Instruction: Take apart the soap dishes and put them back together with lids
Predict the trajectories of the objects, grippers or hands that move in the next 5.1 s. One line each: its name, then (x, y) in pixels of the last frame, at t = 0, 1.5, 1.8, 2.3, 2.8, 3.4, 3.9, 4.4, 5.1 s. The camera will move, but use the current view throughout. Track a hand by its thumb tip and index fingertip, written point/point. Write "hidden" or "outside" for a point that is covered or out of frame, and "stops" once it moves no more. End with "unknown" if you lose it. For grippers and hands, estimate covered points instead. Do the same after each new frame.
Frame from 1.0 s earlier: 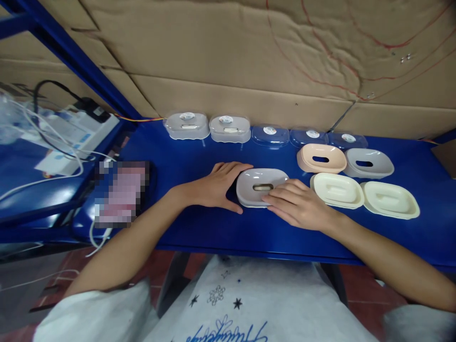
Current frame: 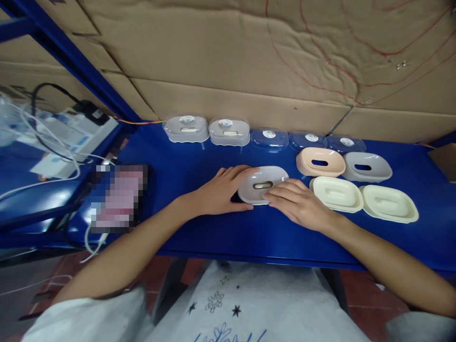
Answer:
gray slotted soap dish insert: (263, 184) (262, 186) (262, 186) (261, 201) stops
cream soap dish base: (263, 186) (262, 187) (263, 187) (261, 202) (263, 201) (264, 202) hidden hidden hidden
clear lid with sticker: (270, 139) (270, 139) (270, 139) (270, 149) (268, 156) (275, 187) (266, 200) stops
left hand: (252, 208)/(261, 170) (250, 207)/(261, 180) (253, 206)/(263, 181) (246, 222)/(265, 179) (250, 223)/(258, 174) (252, 225)/(256, 184) stops
right hand: (273, 203)/(261, 198) (271, 206)/(258, 197) (280, 186)/(266, 176) (270, 161)/(273, 148) (271, 171)/(266, 152) (279, 208)/(275, 185) (270, 222)/(265, 201) (269, 219)/(261, 197) (269, 221)/(260, 196)

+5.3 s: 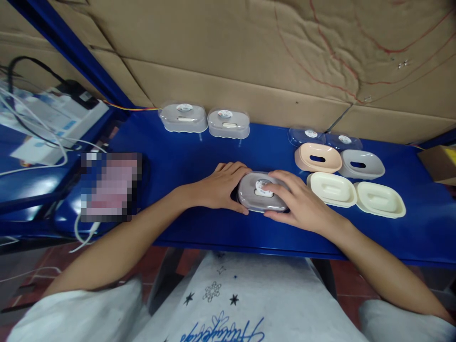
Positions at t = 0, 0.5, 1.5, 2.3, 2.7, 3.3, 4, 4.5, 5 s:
gray slotted soap dish insert: (262, 193) (270, 152) (270, 131) stops
clear lid with sticker: (263, 190) (270, 147) (270, 126) stops
peach slotted soap dish insert: (318, 158) (318, 158) (318, 158) (316, 158) (297, 164) (285, 177) (271, 194) (273, 198) (273, 201)
cream soap dish base: (332, 189) (332, 189) (332, 189) (273, 195) (272, 200) (269, 197) (270, 197) (272, 199) (271, 202)
left hand: (252, 214)/(256, 175) (252, 199)/(262, 164) (251, 196)/(259, 173) (249, 207)/(264, 183) (246, 211)/(266, 183) (250, 208)/(258, 172) (251, 212)/(268, 171) (252, 216)/(271, 176) (253, 221)/(270, 178)
right hand: (267, 212)/(260, 189) (272, 163)/(270, 146) (329, 153)/(322, 151) (315, 173)/(312, 156) (299, 182)/(298, 151) (293, 202)/(286, 167) (281, 219)/(270, 187) (285, 225)/(269, 190) (284, 227)/(270, 192)

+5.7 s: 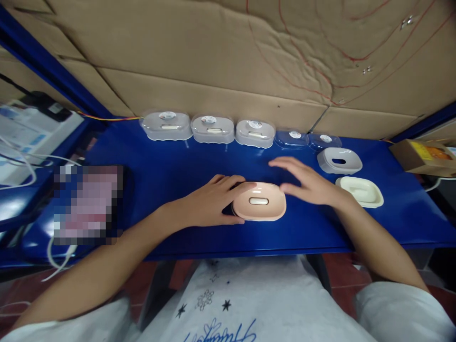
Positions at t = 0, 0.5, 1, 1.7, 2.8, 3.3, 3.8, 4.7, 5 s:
peach slotted soap dish insert: (259, 200) (258, 199) (258, 193) (264, 189) (294, 138) stops
clear lid with sticker: (293, 139) (293, 156) (263, 190) (266, 185) (295, 133) stops
gray slotted soap dish insert: (339, 161) (339, 161) (339, 161) (339, 161) (339, 161) (339, 161) (339, 161) (341, 162) (326, 162)
cream soap dish base: (361, 192) (361, 192) (361, 192) (361, 192) (361, 192) (363, 194) (352, 195) (260, 177) (260, 183)
left hand: (243, 221)/(257, 188) (240, 217)/(255, 182) (246, 215)/(247, 163) (245, 211)/(249, 163) (246, 205)/(253, 169) (244, 203)/(253, 172) (243, 203)/(253, 174) (244, 204)/(257, 192) (242, 200)/(256, 189)
right hand: (278, 193)/(267, 165) (285, 171)/(289, 144) (267, 212)/(255, 183) (267, 210)/(257, 182) (306, 152)/(304, 133) (335, 172)/(337, 178) (326, 174)/(327, 178) (317, 166)/(313, 153) (316, 172)/(313, 160)

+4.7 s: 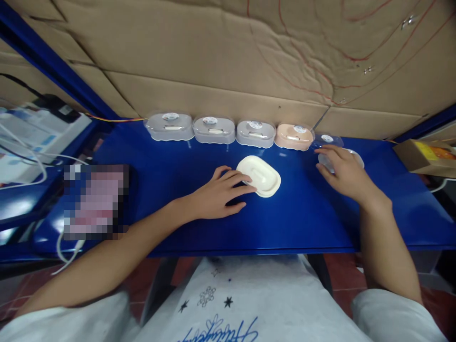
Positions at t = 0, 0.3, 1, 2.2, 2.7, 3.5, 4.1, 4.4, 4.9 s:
gray slotted soap dish insert: (341, 161) (326, 161) (294, 172) (265, 193) (263, 195) (265, 201) (262, 193) stops
cream soap dish base: (259, 176) (259, 182) (254, 197) (263, 196) (263, 198) (264, 203) (263, 194) stops
left hand: (244, 203)/(257, 192) (242, 198)/(256, 188) (235, 211)/(250, 188) (245, 215)/(257, 169) (245, 218)/(259, 180) (244, 215)/(257, 185) (243, 208)/(252, 183) stops
right hand: (317, 165)/(314, 152) (316, 171)/(314, 160) (300, 192)/(294, 162) (276, 215)/(267, 182) (275, 217)/(264, 186) (277, 229)/(263, 192) (279, 207)/(270, 179) (321, 152)/(321, 141) (316, 157)/(318, 144)

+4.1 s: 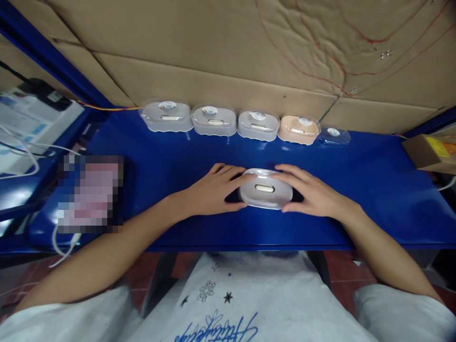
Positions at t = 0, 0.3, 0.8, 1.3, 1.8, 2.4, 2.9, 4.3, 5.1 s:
clear lid with sticker: (333, 136) (333, 136) (333, 136) (330, 146) (324, 155) (270, 191) stops
left hand: (245, 203)/(254, 177) (245, 203)/(256, 178) (245, 201)/(256, 179) (245, 201)/(256, 179) (244, 202)/(257, 177) (251, 211)/(261, 167) (252, 210)/(262, 171) stops
right hand: (282, 203)/(272, 174) (327, 147)/(328, 134) (321, 152)/(323, 138) (326, 146)/(323, 140) (314, 165)/(318, 144) (271, 213)/(262, 180) (268, 212)/(260, 181) (266, 210)/(256, 181) (264, 211)/(254, 184)

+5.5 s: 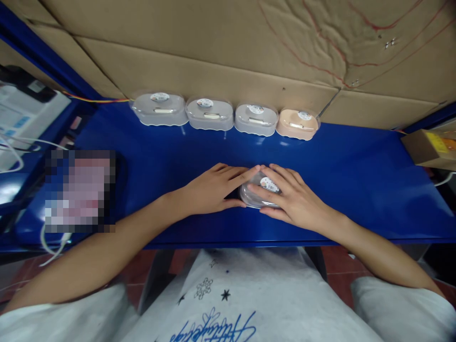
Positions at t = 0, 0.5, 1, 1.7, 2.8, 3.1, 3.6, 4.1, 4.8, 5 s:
gray slotted soap dish insert: (264, 191) (266, 191) (261, 190) (263, 190) (316, 160) (333, 147) (347, 135) (354, 135) stops
clear lid with sticker: (266, 186) (268, 180) (262, 185) (263, 185) (317, 155) (336, 143) (349, 130) (357, 129) stops
gray soap dish with clear lid: (160, 109) (160, 109) (160, 109) (160, 109) (160, 109) (160, 109) (153, 109) (179, 142) (242, 210) (251, 200)
left hand: (247, 204)/(260, 168) (249, 204)/(259, 162) (248, 203)/(259, 167) (247, 203)/(259, 171) (243, 197)/(258, 172) (228, 166)/(234, 145) (180, 128)/(170, 101) (200, 142)/(197, 131) (235, 236)/(258, 169) (248, 226)/(260, 166)
right hand: (263, 208)/(248, 188) (270, 202)/(257, 175) (264, 208)/(252, 185) (268, 208)/(256, 179) (317, 171)/(313, 147) (331, 156)/(329, 137) (329, 143)/(336, 120) (305, 151)/(308, 128) (258, 235)/(246, 190) (258, 225)/(247, 188)

